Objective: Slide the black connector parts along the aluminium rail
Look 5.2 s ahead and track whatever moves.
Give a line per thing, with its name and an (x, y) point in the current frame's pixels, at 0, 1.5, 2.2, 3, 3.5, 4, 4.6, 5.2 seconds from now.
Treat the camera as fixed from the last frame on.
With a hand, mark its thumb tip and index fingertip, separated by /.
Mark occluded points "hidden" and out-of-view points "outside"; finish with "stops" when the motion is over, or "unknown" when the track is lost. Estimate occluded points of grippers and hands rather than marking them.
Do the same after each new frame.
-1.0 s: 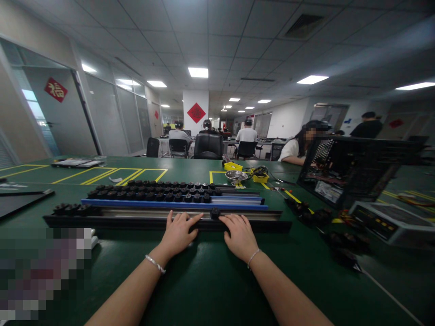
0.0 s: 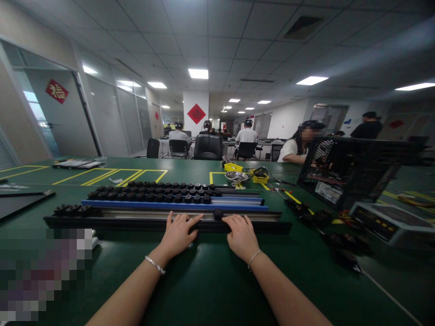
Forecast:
black plastic connector: (218, 215) (223, 215) (225, 215) (227, 215) (229, 215) (230, 215) (234, 216) (236, 215)
right hand: (233, 233)/(222, 220) (235, 231)/(226, 220) (236, 230)/(228, 220) (238, 229)/(231, 222) (239, 229)/(232, 222) (239, 228)/(234, 222) (242, 227)/(238, 223) (244, 226)/(240, 223)

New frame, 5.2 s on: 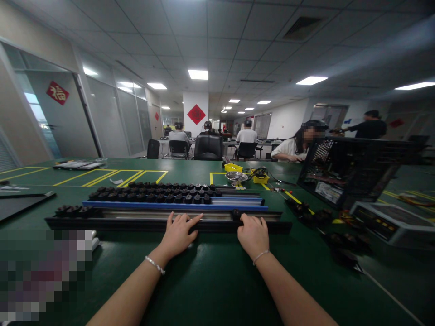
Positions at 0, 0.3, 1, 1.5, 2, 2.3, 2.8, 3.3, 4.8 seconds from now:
black plastic connector: (236, 216) (237, 215) (239, 215) (241, 215) (242, 216) (243, 216) (243, 215) (245, 215) (249, 215)
right hand: (244, 227)/(240, 223) (245, 226)/(240, 223) (248, 226)/(244, 223) (249, 226)/(245, 223) (250, 226)/(247, 223) (251, 225)/(248, 223) (252, 225)/(248, 223) (253, 225)/(249, 223) (257, 223)/(254, 223)

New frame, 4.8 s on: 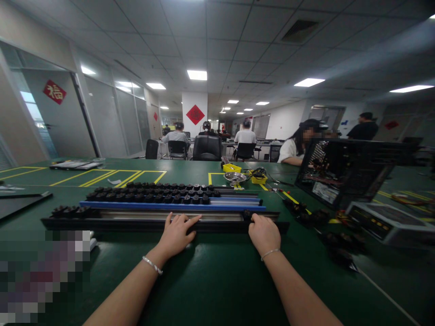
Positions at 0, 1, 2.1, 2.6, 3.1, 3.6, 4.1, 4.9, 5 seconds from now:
black plastic connector: (247, 216) (251, 216) (255, 216) (256, 216) (259, 216) (261, 216) (263, 217) stops
right hand: (255, 223)/(252, 223) (259, 222)/(256, 223) (254, 217)/(258, 221) (253, 216)/(257, 218) (255, 216)/(261, 218) (258, 216)/(263, 218) (260, 216)/(265, 218) stops

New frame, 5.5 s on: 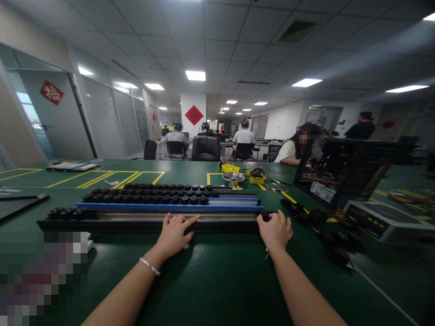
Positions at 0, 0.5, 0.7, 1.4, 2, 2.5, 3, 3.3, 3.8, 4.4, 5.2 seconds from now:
black plastic connector: (265, 216) (267, 216) (267, 217) (269, 217) (272, 217) (274, 217) (275, 217) (276, 217) (277, 217) (280, 216) (284, 216)
right hand: (261, 217)/(267, 217) (264, 217)/(268, 217) (264, 217)/(269, 216) (266, 217)/(271, 215) (268, 216)/(273, 215) (270, 216)/(275, 215) (271, 215)/(276, 213) (272, 216)/(276, 214) (273, 215)/(277, 213) (276, 215)/(281, 213) (279, 216)/(284, 213)

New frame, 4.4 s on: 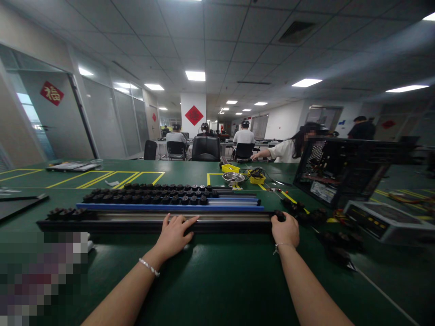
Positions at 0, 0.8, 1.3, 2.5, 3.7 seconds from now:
black plastic connector: (281, 216) (284, 217) (286, 217) (291, 217) (300, 223)
right hand: (276, 216)/(281, 213) (280, 216)/(284, 213) (281, 216)/(287, 213) (286, 216)/(290, 214) (295, 228)/(298, 220)

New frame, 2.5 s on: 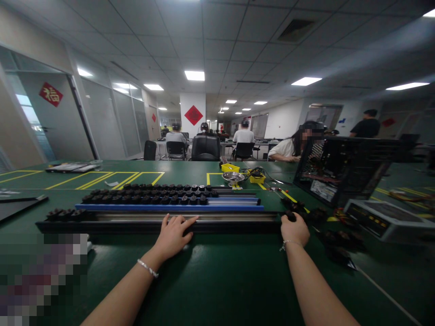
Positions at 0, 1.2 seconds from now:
black plastic connector: (291, 216) (300, 222)
right hand: (286, 216)/(290, 214) (295, 227)/(299, 220)

